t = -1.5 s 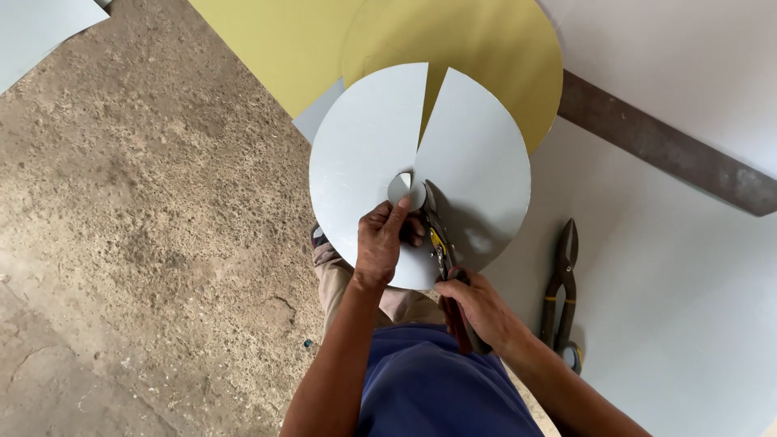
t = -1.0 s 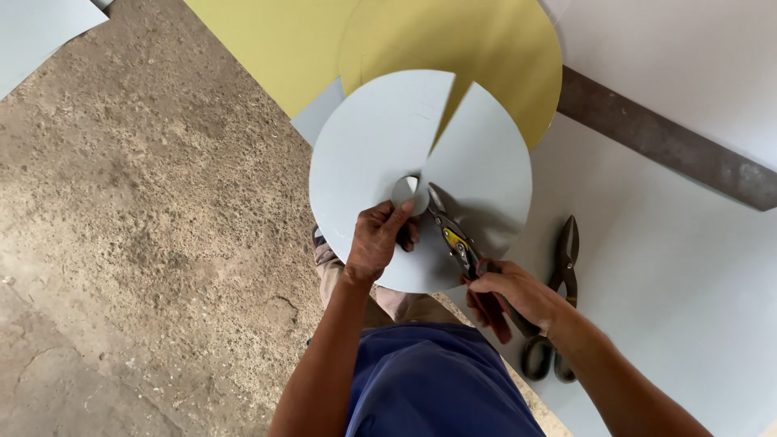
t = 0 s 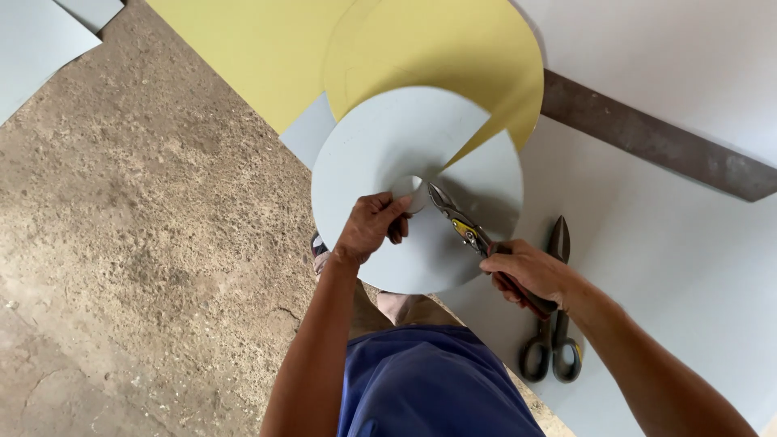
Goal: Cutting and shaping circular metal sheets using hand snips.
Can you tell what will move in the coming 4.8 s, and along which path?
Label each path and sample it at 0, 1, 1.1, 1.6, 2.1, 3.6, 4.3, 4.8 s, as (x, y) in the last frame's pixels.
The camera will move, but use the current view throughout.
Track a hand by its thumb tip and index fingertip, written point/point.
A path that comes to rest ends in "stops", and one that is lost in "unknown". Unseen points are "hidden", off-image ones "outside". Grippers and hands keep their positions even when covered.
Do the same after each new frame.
large slit metal disc, grey on one side and yellow on the other: (391, 172) (393, 192) (389, 200) (399, 209) (388, 169) (426, 110) (437, 149) (448, 141)
small notched grey metal disc: (410, 194) (639, 108) (709, 3) outside outside stops
red-handled aviation snips: (481, 244) (662, 261) stops
left hand: (409, 198)/(408, 219) (375, 228)/(368, 229) (339, 227)/(327, 230) (337, 210)/(344, 210) (273, 125)/(284, 124) (355, 215)/(360, 202) (393, 232)/(398, 217) (403, 232)/(404, 220)
right hand: (484, 263)/(495, 278) (648, 153)/(632, 152) (677, 139)/(659, 148) (550, 326)/(578, 317) (519, 167)/(515, 136) (508, 220)/(496, 207) (490, 245)/(484, 228) (489, 252)/(488, 237)

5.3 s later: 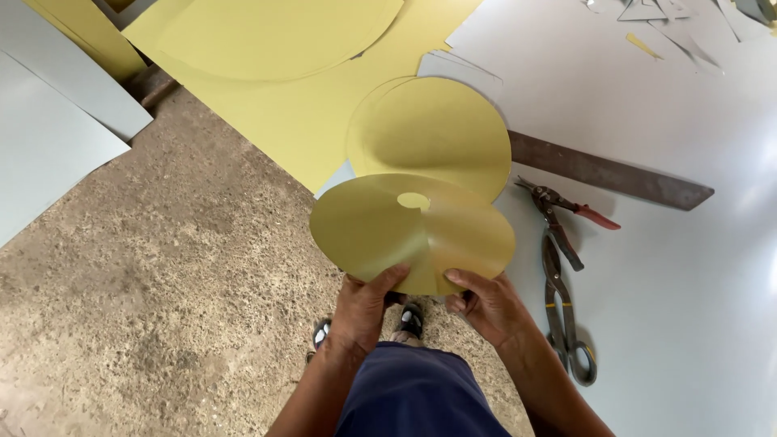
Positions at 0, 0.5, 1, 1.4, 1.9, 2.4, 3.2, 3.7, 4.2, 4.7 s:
large slit metal disc, grey on one side and yellow on the other: (409, 187) (423, 182) (446, 134) (458, 112) (450, 103) (504, 92) (502, 97) (436, 151) (418, 154) (418, 112)
left hand: (402, 266)/(402, 262) (415, 270)/(420, 262) (419, 284)/(421, 262) (439, 273)/(436, 250) (490, 240)/(495, 241) (517, 232)/(510, 209) (466, 235)/(471, 224) (431, 221)/(432, 217) (409, 214)/(402, 216) (412, 182)/(415, 179)
right hand: (453, 274)/(450, 260) (463, 280)/(463, 262) (459, 292)/(463, 271) (479, 276)/(478, 258) (512, 240)/(493, 217) (500, 258)/(487, 242) (527, 245)/(538, 242) (479, 234)/(472, 235) (509, 355)/(554, 331) (498, 398)/(538, 376)

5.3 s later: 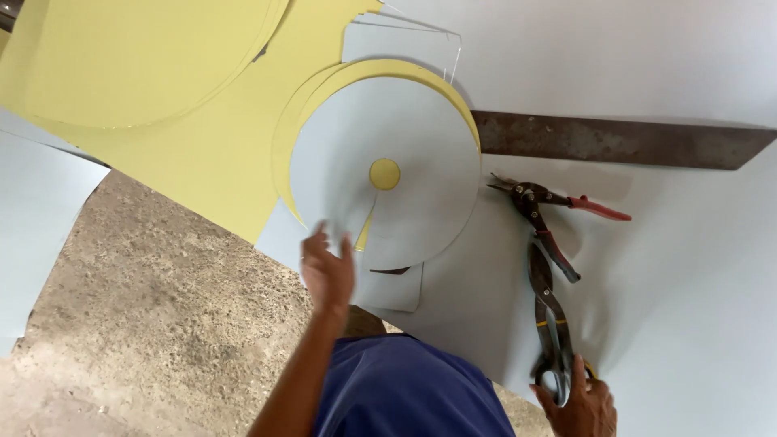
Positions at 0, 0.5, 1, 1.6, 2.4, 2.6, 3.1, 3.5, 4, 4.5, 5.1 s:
large slit metal disc, grey on one side and yellow on the other: (388, 151) (390, 152) (390, 145) (381, 150) (391, 150) (392, 149) (390, 150) (354, 114) stops
long black tin snips with yellow bands: (550, 319) (550, 323) (544, 347) (464, 312) (449, 270) (450, 268) (447, 268) (452, 290) (439, 283) stops
left hand: (349, 236)/(328, 227) (311, 220)/(296, 225) (335, 208)/(339, 210) (364, 232)/(367, 231) (362, 233)/(365, 230) (363, 233)/(365, 228) (365, 234)/(369, 232) (366, 204)/(368, 200) (369, 202)/(370, 199) stops
right hand: (533, 387)/(580, 358) (556, 388)/(582, 349) (534, 383)/(540, 393) (453, 337)/(449, 350) (419, 293)/(426, 317) (420, 293)/(430, 316) (412, 294)/(429, 313) (438, 320)/(428, 307) (431, 312)/(423, 306) (432, 309)/(421, 304) (431, 308)/(423, 315)

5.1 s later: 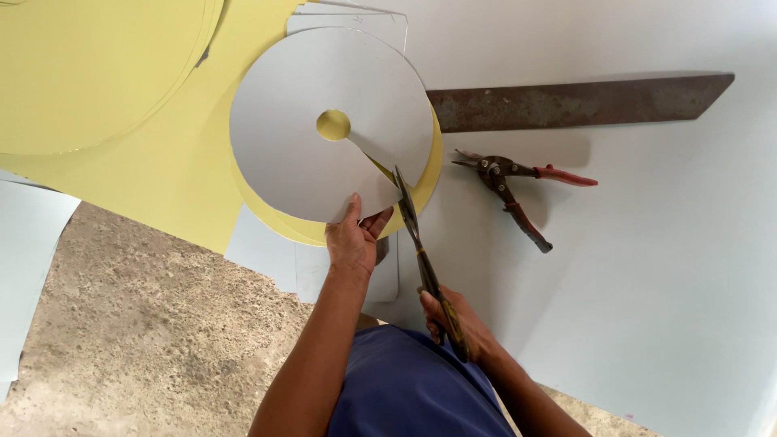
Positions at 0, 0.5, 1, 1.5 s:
large slit metal disc, grey on one side and yellow on the other: (321, 106) (326, 92) (346, 98) (342, 97)
long black tin snips with yellow bands: (424, 257) (446, 291) (437, 285) (430, 269)
left hand: (354, 194)/(354, 192) (337, 190)/(343, 185) (322, 183)/(318, 179) (318, 182)/(312, 178)
right hand: (425, 290)/(419, 298) (466, 329)/(449, 325) (457, 324)/(457, 335) (451, 306)/(455, 318)

